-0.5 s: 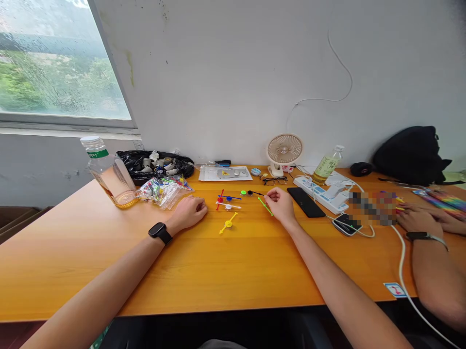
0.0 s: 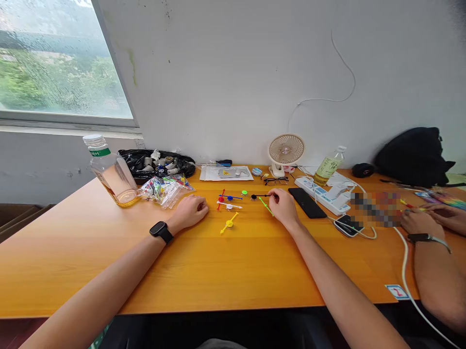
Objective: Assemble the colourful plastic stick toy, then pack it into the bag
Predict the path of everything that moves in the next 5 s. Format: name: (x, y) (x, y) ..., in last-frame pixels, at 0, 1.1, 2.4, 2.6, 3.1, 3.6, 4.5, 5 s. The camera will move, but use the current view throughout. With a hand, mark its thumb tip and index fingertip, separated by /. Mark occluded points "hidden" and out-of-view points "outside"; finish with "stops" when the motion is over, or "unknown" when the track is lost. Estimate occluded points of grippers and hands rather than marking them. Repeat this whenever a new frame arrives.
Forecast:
yellow plastic spinner: (229, 224) (229, 224) (239, 210) (248, 198) (246, 202) (241, 203) (238, 207) (239, 207)
black arrow stick: (261, 196) (235, 241) stops
black round base: (253, 197) (243, 237) stops
left hand: (206, 207)/(201, 211) (206, 207)/(202, 212) (207, 207)/(202, 212) (206, 206)/(202, 212) (206, 206)/(202, 211) (206, 206)/(202, 212) (207, 207)/(202, 212) (214, 205)/(211, 209)
right hand: (272, 196)/(267, 197) (243, 228)/(242, 229) (241, 211)/(240, 210) (252, 198)/(250, 197) (249, 201)/(247, 200) (244, 202)/(241, 201) (242, 205)/(237, 203) (241, 239)/(242, 235)

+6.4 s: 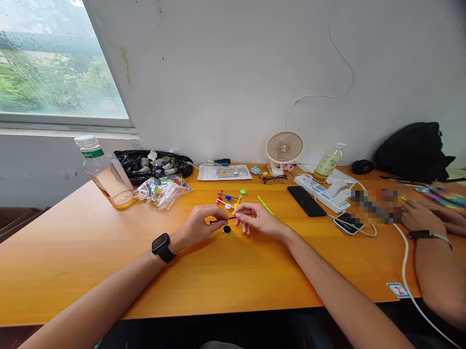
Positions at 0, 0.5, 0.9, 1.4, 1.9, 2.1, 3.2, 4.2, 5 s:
black arrow stick: (222, 220) (225, 226) (224, 229) stops
green arrow stick: (265, 206) (265, 206) (265, 206) (265, 206) (262, 202) (261, 201) (254, 196) (256, 189) (255, 185)
left hand: (228, 221)/(229, 222) (226, 228)/(231, 229) (227, 235)/(226, 235) (229, 236)/(229, 233) (219, 209)/(220, 212) (209, 199)/(208, 204) (200, 200)/(197, 205) stops
right hand: (237, 215)/(235, 216) (235, 228)/(239, 225) (234, 231)/(237, 230) (237, 212)/(239, 216) (246, 198)/(246, 209) (262, 194)/(263, 198) (261, 199)/(257, 199) (257, 200)/(253, 201) (258, 196)/(253, 198)

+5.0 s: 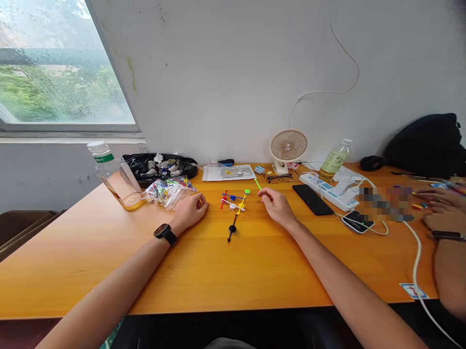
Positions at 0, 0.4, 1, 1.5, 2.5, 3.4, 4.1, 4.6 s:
black arrow stick: (232, 229) (232, 229) (232, 229) (232, 229) hidden (213, 198) (219, 199) (218, 197)
black round base: (232, 229) (232, 229) (232, 229) (232, 229) hidden (212, 199) (219, 199) (218, 200)
green arrow stick: (258, 185) (254, 190) (257, 187) (254, 192) (256, 193) (255, 193) (257, 209) (240, 223)
green round base: (248, 192) (248, 192) (248, 192) (248, 192) (248, 191) (249, 191) (250, 212) (233, 229)
left hand: (206, 204)/(203, 206) (206, 203)/(203, 206) (207, 204)/(203, 206) (206, 204)/(203, 206) (207, 215)/(209, 218) (213, 200)/(211, 193) (220, 208)/(222, 200) (231, 228)/(230, 219)
right hand: (262, 196)/(257, 198) (265, 198)/(257, 196) (264, 197)/(257, 196) (263, 199)/(255, 198) (266, 198)/(257, 199) (267, 198)/(257, 199) (270, 202)/(267, 210) (257, 215)/(252, 224)

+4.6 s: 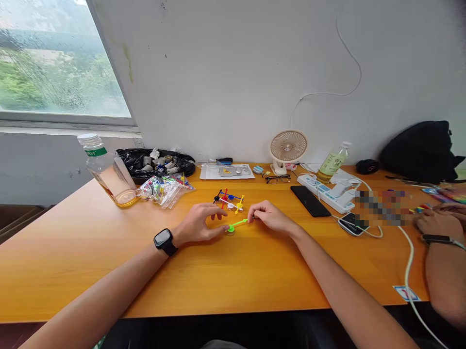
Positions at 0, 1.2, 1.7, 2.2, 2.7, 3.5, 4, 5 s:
green arrow stick: (238, 223) (229, 228) (231, 230) stops
left hand: (229, 228)/(228, 219) (232, 233)/(233, 227) (234, 235)/(232, 237) (232, 242)/(233, 237) (222, 213)/(228, 205) (231, 235)/(235, 237) (226, 216)/(229, 213) (212, 200)/(213, 197)
right hand: (255, 216)/(250, 224) (240, 229)/(238, 226) (240, 229)/(237, 227) (240, 221)/(239, 223) (242, 207)/(246, 223) (238, 230)/(237, 230) (239, 216)/(237, 225) (240, 209)/(240, 217)

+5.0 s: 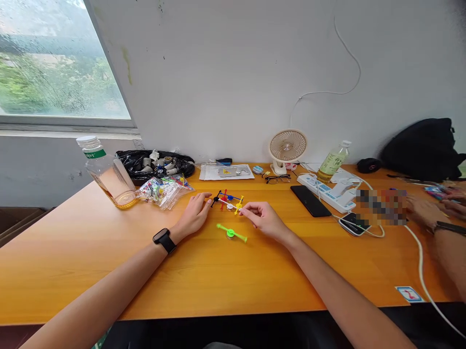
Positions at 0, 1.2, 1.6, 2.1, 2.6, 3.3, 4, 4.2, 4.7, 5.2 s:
black arrow stick: (216, 199) (216, 199) (216, 199) (216, 199) (216, 199) (221, 199) (231, 213) stops
black round base: (216, 199) (216, 199) (216, 199) (216, 199) (216, 199) (223, 206) (230, 213) stops
green arrow stick: (232, 233) (230, 235) (229, 233) (227, 234) (222, 232) (241, 211) (245, 214) (247, 212) stops
green round base: (230, 233) (230, 232) (230, 233) (230, 233) (236, 222) (242, 208) (249, 213) stops
red plastic spinner: (224, 199) (224, 199) (224, 199) (224, 199) (224, 199) (226, 200) (232, 206) stops
white plastic spinner: (230, 207) (230, 207) (230, 207) (230, 207) (230, 207) (231, 207) (240, 210) stops
small clear plastic bag: hidden hidden hidden hidden hidden hidden hidden (206, 163) (216, 168) (212, 162)
left hand: (211, 201)/(212, 198) (214, 204)/(217, 201) (214, 204)/(216, 202) (214, 203)/(217, 202) (214, 203)/(217, 202) (223, 212)/(228, 204) (227, 221)/(231, 203) (218, 201)/(219, 192) (221, 170)/(215, 166) (212, 156)/(211, 159)
right hand: (239, 210)/(239, 218) (233, 233)/(226, 224) (235, 232)/(226, 225) (249, 224)/(230, 233) (245, 234)/(224, 243) (243, 213)/(235, 199) (246, 214)/(238, 201) (245, 206)/(240, 202) (244, 225)/(250, 232) (263, 204)/(251, 204)

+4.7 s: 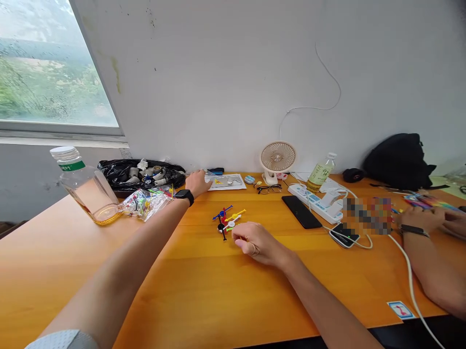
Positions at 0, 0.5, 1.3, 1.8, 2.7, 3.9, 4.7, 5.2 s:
small clear plastic bag: (207, 177) (202, 172) (209, 203) (213, 211) (214, 195) (210, 201) (204, 194) (206, 196)
left hand: (212, 180)/(206, 176) (202, 166)/(201, 170) (207, 191)/(202, 199) (206, 196)/(207, 192) (200, 176)/(217, 183) (212, 212)/(234, 191) (202, 213)/(210, 203) (196, 215)/(206, 198)
right hand: (235, 239)/(241, 247) (253, 218)/(242, 218) (216, 194)/(222, 197) (226, 194)/(233, 195) (219, 201)/(223, 198) (221, 209)/(205, 210) (224, 206)/(218, 201) (226, 202)/(222, 202)

